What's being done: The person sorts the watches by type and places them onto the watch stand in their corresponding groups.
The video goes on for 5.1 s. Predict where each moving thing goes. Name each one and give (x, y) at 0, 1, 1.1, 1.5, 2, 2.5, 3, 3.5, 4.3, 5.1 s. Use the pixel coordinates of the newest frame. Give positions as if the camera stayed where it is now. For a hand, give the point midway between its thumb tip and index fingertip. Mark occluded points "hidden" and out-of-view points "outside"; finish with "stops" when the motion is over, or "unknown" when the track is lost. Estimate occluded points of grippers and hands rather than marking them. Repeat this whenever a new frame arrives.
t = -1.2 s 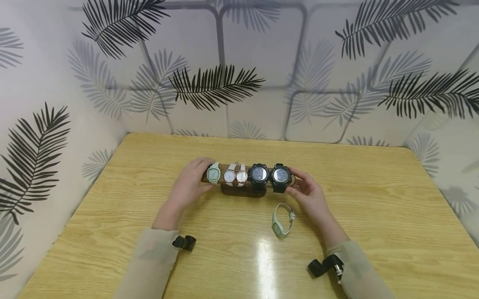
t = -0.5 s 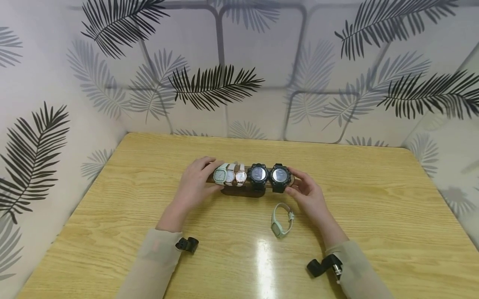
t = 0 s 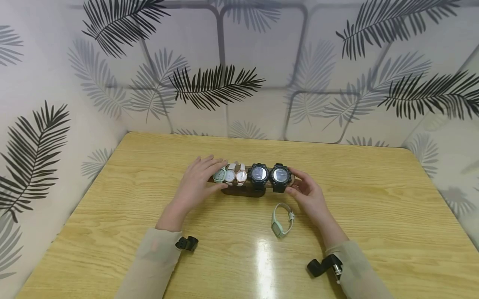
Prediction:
mint green digital watch: (281, 223) (281, 223) (281, 223) (281, 223) (278, 230) (278, 233) (253, 193) (210, 166) (202, 169) (200, 172)
left hand: (229, 171) (259, 189) (269, 201) (278, 223) (274, 230) (277, 231) (252, 191) (214, 162) (206, 163) (207, 171)

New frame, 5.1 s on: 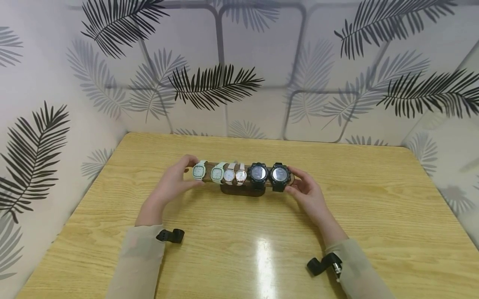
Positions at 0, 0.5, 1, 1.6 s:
left hand: (206, 170) (212, 170) (215, 170) (200, 156)

